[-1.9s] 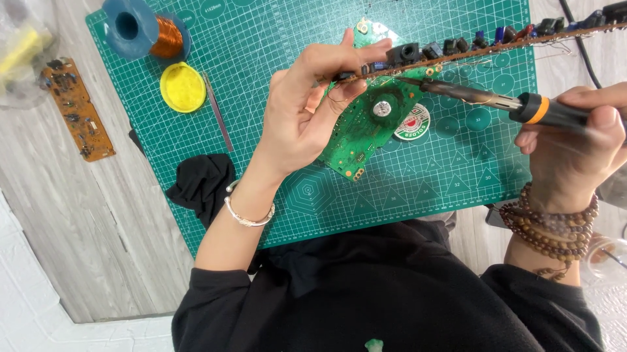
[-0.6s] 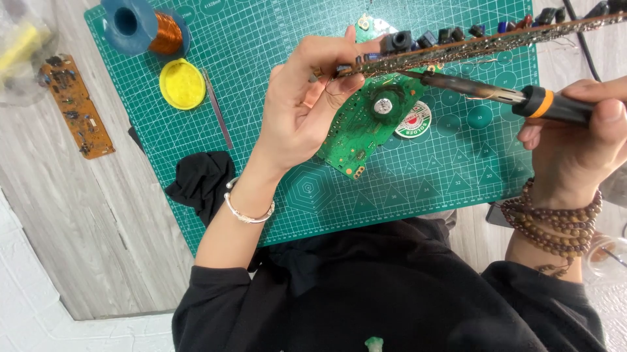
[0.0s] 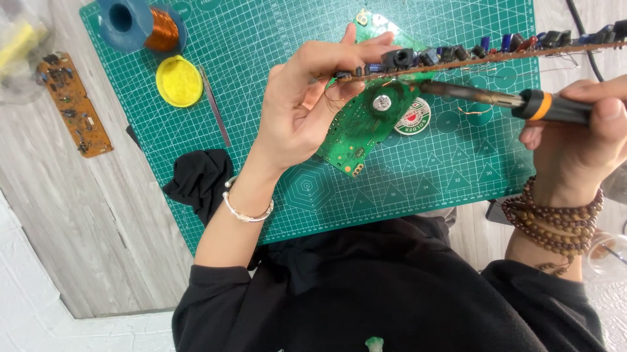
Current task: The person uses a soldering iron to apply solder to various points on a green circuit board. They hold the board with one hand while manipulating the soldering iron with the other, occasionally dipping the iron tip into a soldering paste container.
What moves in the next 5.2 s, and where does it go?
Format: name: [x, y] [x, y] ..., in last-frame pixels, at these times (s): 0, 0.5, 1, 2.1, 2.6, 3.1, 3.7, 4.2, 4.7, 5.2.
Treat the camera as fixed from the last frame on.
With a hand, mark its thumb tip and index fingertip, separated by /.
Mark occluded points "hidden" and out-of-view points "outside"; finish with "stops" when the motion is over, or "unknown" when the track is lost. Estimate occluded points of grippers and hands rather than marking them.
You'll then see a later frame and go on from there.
large green circuit board with components and copper wires: [480, 57] [481, 58] [477, 59] [477, 60] [478, 59] [381, 20] [311, 34] [301, 42] [304, 43] [334, 29]
black and orange soldering iron: [538, 106] [544, 99] [546, 100] [535, 97] [533, 96] [531, 135] [498, 107] [499, 108] [499, 110] [541, 104]
left hand: [352, 77]/[361, 69] [355, 77]/[361, 72] [353, 79]/[361, 71] [356, 77]/[361, 73] [355, 78]/[361, 74] [315, 54]/[312, 33] [259, 67]/[247, 63] [259, 68]/[246, 68] [260, 69]/[249, 64] [263, 55]/[257, 32]
right hand: [610, 103]/[572, 97] [614, 101]/[574, 91] [614, 102]/[574, 91] [604, 94]/[568, 92] [597, 95]/[563, 93] [582, 142]/[563, 128] [544, 85]/[523, 98] [545, 87]/[524, 104] [546, 88]/[525, 106] [602, 92]/[563, 97]

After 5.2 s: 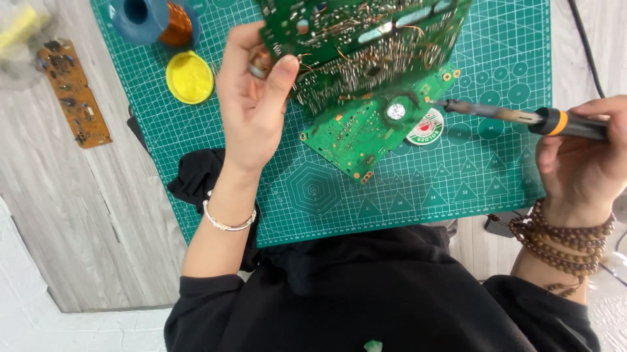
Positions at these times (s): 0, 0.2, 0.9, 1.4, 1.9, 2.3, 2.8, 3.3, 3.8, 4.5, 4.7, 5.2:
large green circuit board with components and copper wires: [364, 37] [374, 42] [382, 40] [384, 42] [384, 41] [385, 42] [384, 42] [373, 43] stops
black and orange soldering iron: [555, 122] [537, 128] [488, 115] [484, 115] [490, 111] [486, 112] [486, 114] [538, 119] [490, 121] [489, 121] [492, 122] [494, 119]
left hand: [291, 59]/[286, 35] [304, 54]/[301, 30] [303, 49]/[294, 30] [304, 50]/[294, 30] [304, 49]/[293, 31] [305, 52]/[295, 29] [304, 52]/[292, 30] [291, 50]/[282, 30] stops
right hand: [617, 115]/[577, 117] [605, 122]/[561, 121] [537, 120]/[509, 109] [535, 120]/[507, 110] [538, 117]/[510, 108] [536, 117]/[508, 107] [535, 119]/[508, 109] [599, 113]/[555, 114] [545, 126]/[510, 120] stops

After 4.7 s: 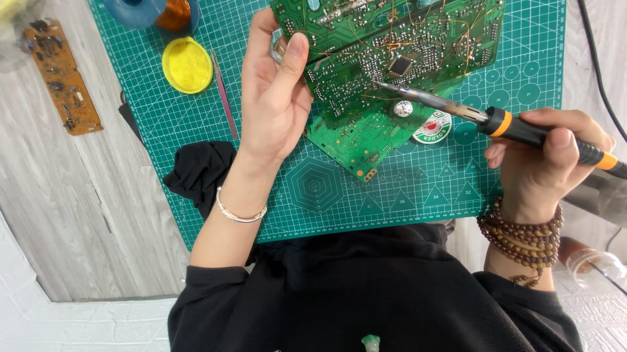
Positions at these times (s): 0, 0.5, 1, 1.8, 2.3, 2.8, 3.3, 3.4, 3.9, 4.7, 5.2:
large green circuit board with components and copper wires: [389, 33] [388, 33] [391, 35] [390, 35] [386, 34] [391, 36] [390, 36] [390, 36] [389, 33] [377, 24] [380, 31]
black and orange soldering iron: [502, 123] [504, 120] [503, 120] [507, 123] [499, 126] [504, 122] [513, 126] [507, 131] [522, 131] [553, 133] [552, 132]
left hand: [300, 42]/[290, 17] [300, 43]/[292, 19] [302, 43]/[292, 19] [301, 44]/[290, 20] [299, 42]/[289, 21] [303, 43]/[293, 20] [301, 42]/[293, 16] [301, 42]/[293, 20] [296, 43]/[295, 19] [289, 38]/[275, 20] [292, 40]/[276, 26]
right hand: [558, 128]/[522, 122] [559, 128]/[523, 122] [559, 129]/[522, 122] [562, 130]/[528, 123] [549, 137]/[520, 124] [557, 134]/[525, 123] [569, 136]/[536, 126] [563, 138]/[531, 126] [581, 138]/[544, 129] [612, 139]/[572, 132] [611, 142]/[572, 133]

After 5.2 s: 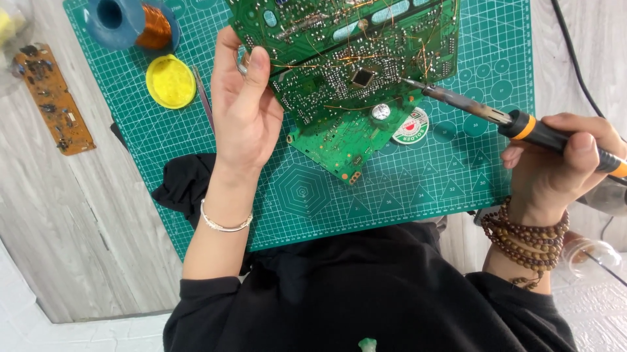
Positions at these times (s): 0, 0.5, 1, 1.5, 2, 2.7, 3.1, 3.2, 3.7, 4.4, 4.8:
large green circuit board with components and copper wires: [348, 41] [349, 45] [351, 48] [351, 50] [347, 50] [315, 46] [302, 35] [302, 35] [303, 36] [301, 38] [314, 35]
black and orange soldering iron: [524, 127] [523, 127] [524, 131] [525, 130] [525, 128] [523, 121] [521, 140] [519, 149] [511, 148] [529, 155] [544, 150]
left hand: [263, 54]/[248, 42] [261, 56]/[246, 34] [261, 57]/[252, 33] [261, 57]/[251, 33] [259, 55]/[248, 32] [234, 48]/[217, 20] [221, 47]/[208, 23] [220, 47]/[205, 23] [219, 47]/[205, 22] [217, 48]/[207, 26] [232, 50]/[219, 26]
right hand: [578, 134]/[544, 126] [579, 135]/[542, 128] [581, 137]/[545, 128] [582, 138]/[546, 129] [580, 134]/[541, 127] [581, 119]/[542, 119] [564, 161]/[549, 145] [552, 172]/[546, 154] [543, 171]/[536, 152] [572, 177]/[557, 159] [603, 166]/[569, 143]

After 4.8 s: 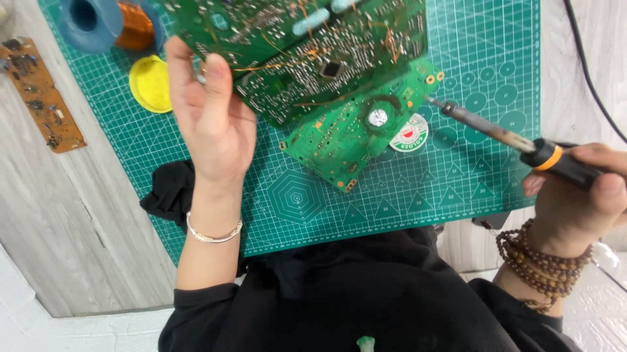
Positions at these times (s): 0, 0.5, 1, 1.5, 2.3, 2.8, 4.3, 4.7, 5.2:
large green circuit board with components and copper wires: [306, 41] [319, 39] [318, 41] [324, 41] [352, 52] [390, 64] [415, 92] stops
black and orange soldering iron: [549, 158] [481, 155] [495, 150] [489, 145] [514, 149] [521, 148] stops
left hand: [216, 59]/[200, 33] [228, 62]/[211, 39] [227, 60]/[212, 45] [232, 63]/[216, 43] [251, 78]/[245, 52] [270, 94]/[265, 76] [292, 111]/[289, 95] [290, 109]/[286, 95] [290, 114]/[288, 98]
right hand: [611, 179]/[576, 152] [527, 178]/[509, 149] [543, 169]/[518, 143] [536, 169]/[513, 139] [569, 167]/[538, 141] [583, 160]/[545, 142] [585, 158]/[548, 147] [583, 156]/[547, 146] [580, 155]/[543, 143]

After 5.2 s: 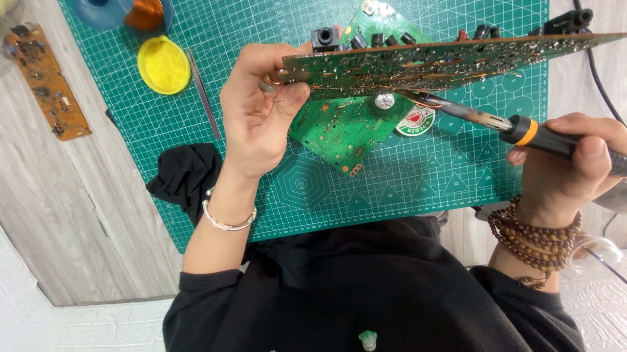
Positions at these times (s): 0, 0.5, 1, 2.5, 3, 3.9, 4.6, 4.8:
large green circuit board with components and copper wires: [426, 63] [433, 67] [438, 72] [433, 69] [437, 80] [406, 48] [397, 45] [395, 45]
black and orange soldering iron: [526, 132] [524, 129] [531, 131] [539, 133] [535, 131] [533, 134] [527, 123] [527, 123]
left hand: [300, 85]/[298, 70] [301, 89]/[302, 73] [303, 90]/[304, 73] [298, 91]/[297, 75] [301, 90]/[304, 83] [299, 79]/[296, 65] [294, 73]/[291, 51] [292, 74]/[291, 50]

